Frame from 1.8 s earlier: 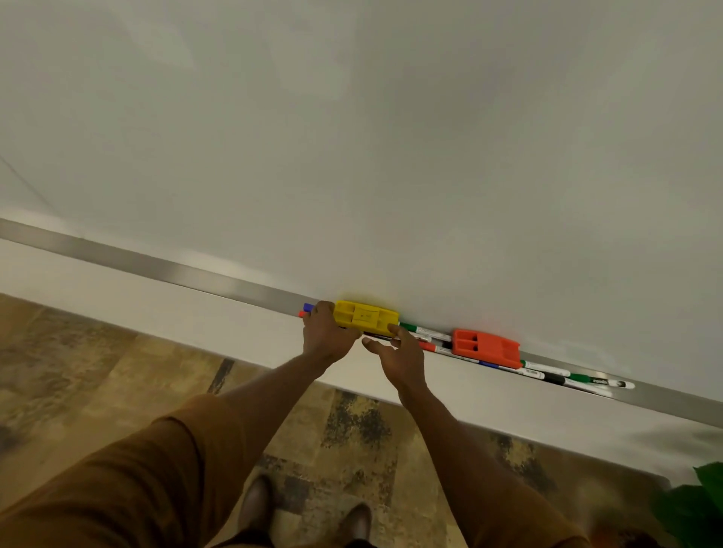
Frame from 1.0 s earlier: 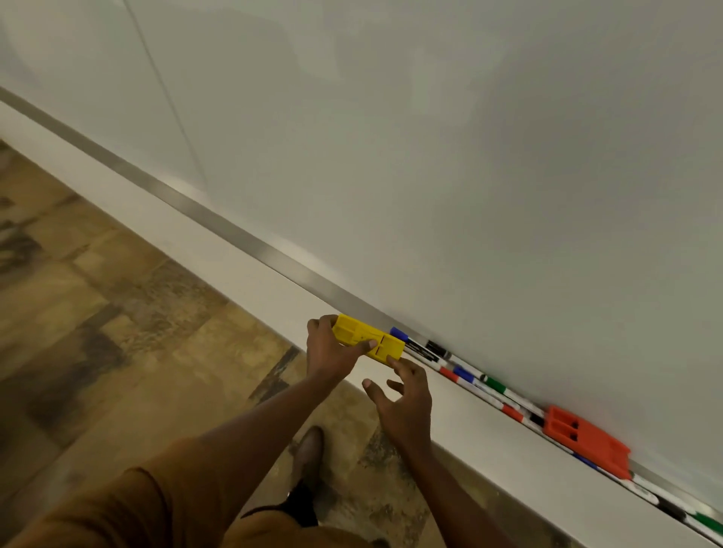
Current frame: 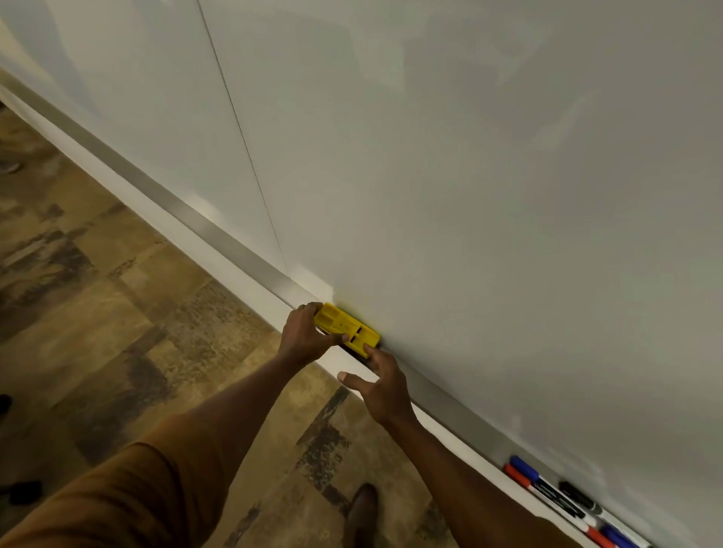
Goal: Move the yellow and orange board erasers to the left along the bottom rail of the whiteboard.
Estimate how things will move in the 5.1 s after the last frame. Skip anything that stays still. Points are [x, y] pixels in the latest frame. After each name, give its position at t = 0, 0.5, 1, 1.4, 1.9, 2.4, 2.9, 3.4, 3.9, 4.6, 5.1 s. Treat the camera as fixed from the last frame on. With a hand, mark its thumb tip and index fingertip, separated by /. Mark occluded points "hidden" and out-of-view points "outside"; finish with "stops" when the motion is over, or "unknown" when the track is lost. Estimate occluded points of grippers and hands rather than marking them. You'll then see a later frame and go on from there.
yellow board eraser: [347, 329] [338, 325] [340, 326] [331, 322] stops
orange board eraser: outside outside outside outside outside outside outside [591, 505] [419, 390] [401, 371] [395, 367]
left hand: [352, 338]/[322, 309] [343, 327]/[315, 300] [340, 333]/[322, 312] [515, 446]/[508, 454] outside outside outside outside/[584, 498] [428, 412]/[396, 381] [405, 394]/[387, 358] [390, 406]/[383, 350]
right hand: [340, 372]/[362, 344] [326, 366]/[353, 335] [368, 394]/[384, 361] [543, 493]/[543, 482] outside outside outside outside/[664, 543] [434, 427]/[447, 406] [402, 401]/[415, 382] [396, 404]/[413, 385]

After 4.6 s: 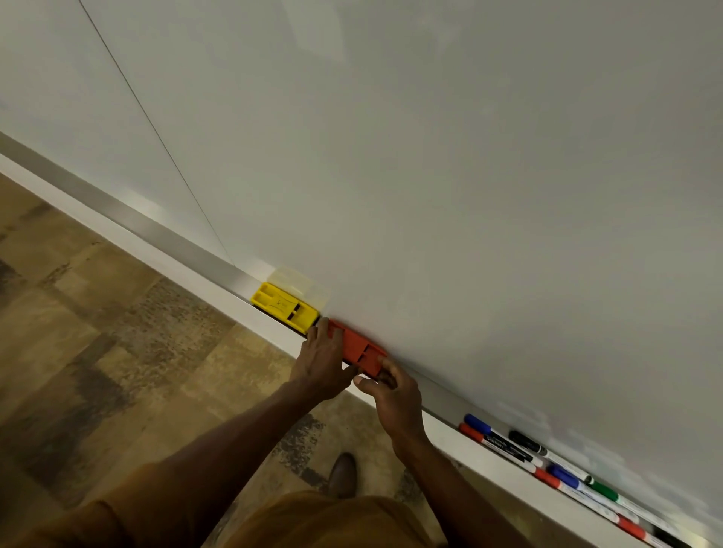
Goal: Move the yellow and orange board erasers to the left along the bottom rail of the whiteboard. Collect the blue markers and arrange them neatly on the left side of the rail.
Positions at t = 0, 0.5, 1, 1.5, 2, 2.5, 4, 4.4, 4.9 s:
blue-capped marker: [498, 438] [498, 438] [498, 438] [498, 438] [498, 438] [498, 438] [509, 462] [528, 464] [616, 525]
blue-capped marker: [585, 490] [585, 490] [585, 490] [585, 490] [585, 490] [585, 490] [598, 500] [615, 514] outside
left hand: [361, 370]/[341, 336] [347, 383]/[336, 329] [348, 387]/[334, 339] [459, 444]/[461, 426] [467, 455]/[492, 444] [474, 455]/[501, 446] [488, 477]/[510, 464] [506, 482]/[529, 468] [626, 547]/[628, 534]
right hand: [354, 376]/[369, 357] [350, 380]/[367, 360] [356, 390]/[375, 368] [546, 473]/[545, 461] [616, 534]/[617, 510] [605, 525]/[614, 505] [616, 520]/[624, 505] [634, 542]/[642, 519] outside

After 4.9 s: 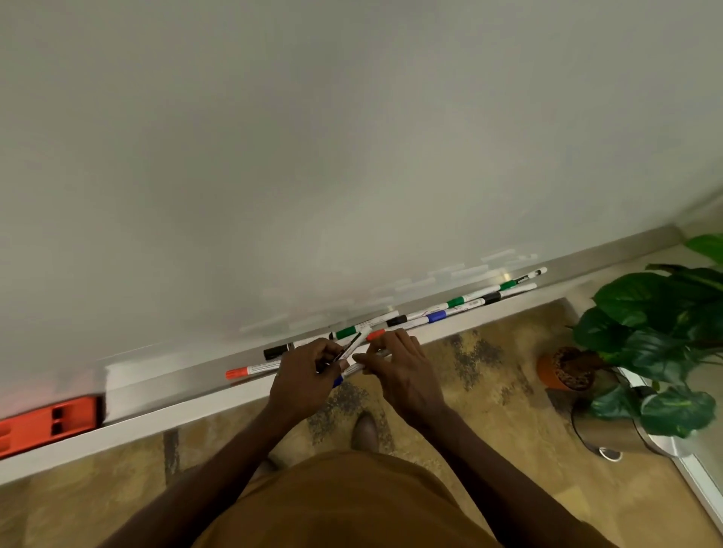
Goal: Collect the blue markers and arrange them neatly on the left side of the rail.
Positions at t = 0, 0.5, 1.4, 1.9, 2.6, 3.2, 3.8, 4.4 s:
blue-capped marker: [342, 351] [364, 370] [339, 397] [236, 373] [180, 393] [154, 405] [162, 403] [162, 403]
blue-capped marker: [355, 368] [365, 389] [353, 394] [241, 374] [183, 396] [157, 407] [115, 421] [99, 411]
blue-capped marker: [455, 310] [455, 310] [450, 312] [457, 316] [326, 358] [187, 368] [169, 389] [180, 382]
left hand: [344, 363]/[343, 352] [369, 386]/[366, 376] [345, 403]/[350, 394] [233, 388]/[232, 382] [140, 440]/[161, 410] [118, 434]/[133, 408] [92, 449]/[83, 428] [80, 445]/[65, 428]
right hand: [369, 366]/[359, 355] [385, 378]/[382, 365] [465, 317]/[458, 305] [480, 329]/[471, 315] [342, 370]/[332, 355] [211, 370]/[203, 365] [186, 393]/[186, 388] [208, 396]/[201, 390]

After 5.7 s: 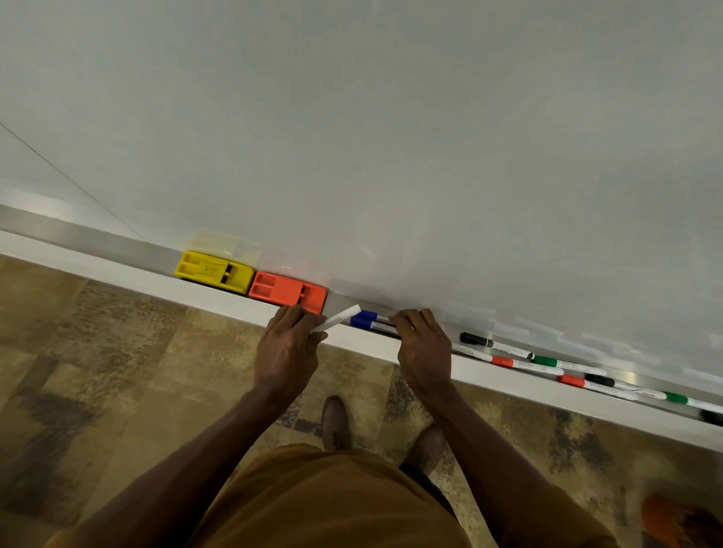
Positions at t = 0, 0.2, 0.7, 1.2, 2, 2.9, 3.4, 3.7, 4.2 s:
blue-capped marker: [330, 322] [328, 323] [329, 325] [328, 331] [371, 310] [395, 314] [388, 312] stops
left hand: [321, 338]/[320, 320] [320, 340]/[320, 322] [321, 344]/[320, 326] [318, 349]/[318, 331] [339, 320]/[356, 304] [385, 331]/[390, 322] [398, 365]/[399, 325] stops
right hand: [408, 342]/[398, 323] [402, 343]/[396, 327] [399, 337]/[395, 331] [400, 340]/[397, 327] [416, 333]/[405, 316] [425, 343]/[423, 324] [424, 341]/[421, 324] [424, 340]/[421, 324] [480, 360]/[478, 352]

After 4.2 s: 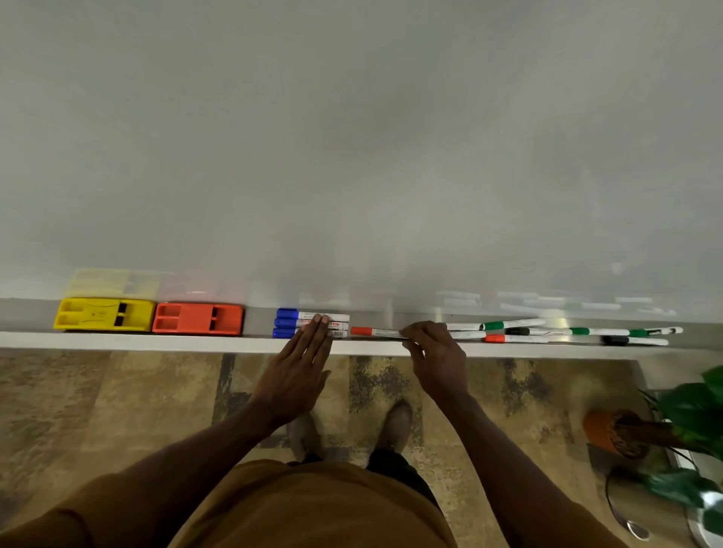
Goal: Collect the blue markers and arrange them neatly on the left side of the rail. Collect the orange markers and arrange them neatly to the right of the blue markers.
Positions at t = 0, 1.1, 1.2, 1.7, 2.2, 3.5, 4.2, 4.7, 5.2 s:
orange-capped marker: [459, 334] [459, 334] [459, 334] [459, 334] [459, 334] [450, 327] [389, 322] [385, 328] [388, 328]
orange-capped marker: [517, 339] [534, 340] [534, 337] [533, 339] [534, 341] [460, 326] [395, 320] stops
left hand: [328, 369]/[324, 330] [407, 390]/[404, 336] [405, 387]/[398, 337] [416, 382]/[400, 336] [416, 379]/[400, 334] [404, 385]/[393, 333] [399, 395]/[381, 346] [397, 398]/[378, 348] [407, 390]/[381, 336]
right hand: [408, 341]/[406, 334] [529, 359]/[526, 341] [533, 361]/[532, 344] [532, 339]/[527, 330] [529, 348]/[533, 338] [474, 340]/[471, 329] [410, 337]/[406, 324] [406, 339]/[398, 320] [409, 321]/[406, 314]

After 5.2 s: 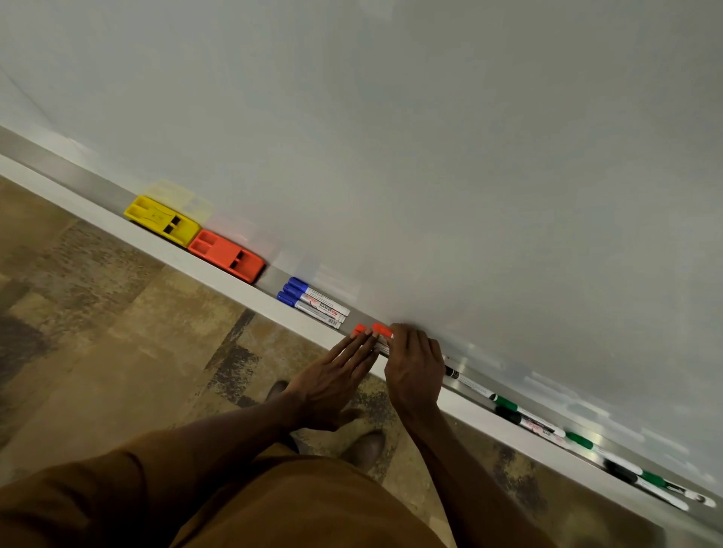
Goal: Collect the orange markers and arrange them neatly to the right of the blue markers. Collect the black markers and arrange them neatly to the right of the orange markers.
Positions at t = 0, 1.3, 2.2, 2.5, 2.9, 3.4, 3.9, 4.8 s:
orange-capped marker: [393, 337] [381, 327] [389, 334] stops
black-capped marker: [467, 381] [467, 381] [465, 380] [471, 386] [473, 394] [465, 390] [458, 387] [452, 385]
black-capped marker: [530, 426] [530, 426] [530, 426] [543, 431] [559, 441] [663, 496] [658, 487] [533, 401]
black-capped marker: [644, 485] [644, 485] [644, 485] [644, 485] [644, 485] [644, 485] [644, 486] [515, 396]
left hand: [369, 404]/[369, 342] [365, 408]/[366, 348] [436, 403]/[451, 371] [444, 410]/[460, 382] [445, 394]/[463, 388] [449, 402]/[455, 384] [437, 407]/[449, 384] [433, 437]/[451, 396]
right hand: [400, 339]/[400, 332] [383, 341]/[383, 331] [515, 433]/[517, 417] [524, 444]/[535, 425] [538, 444]/[547, 430] [650, 511]/[654, 494] [652, 509]/[651, 482] [544, 419]/[527, 393]

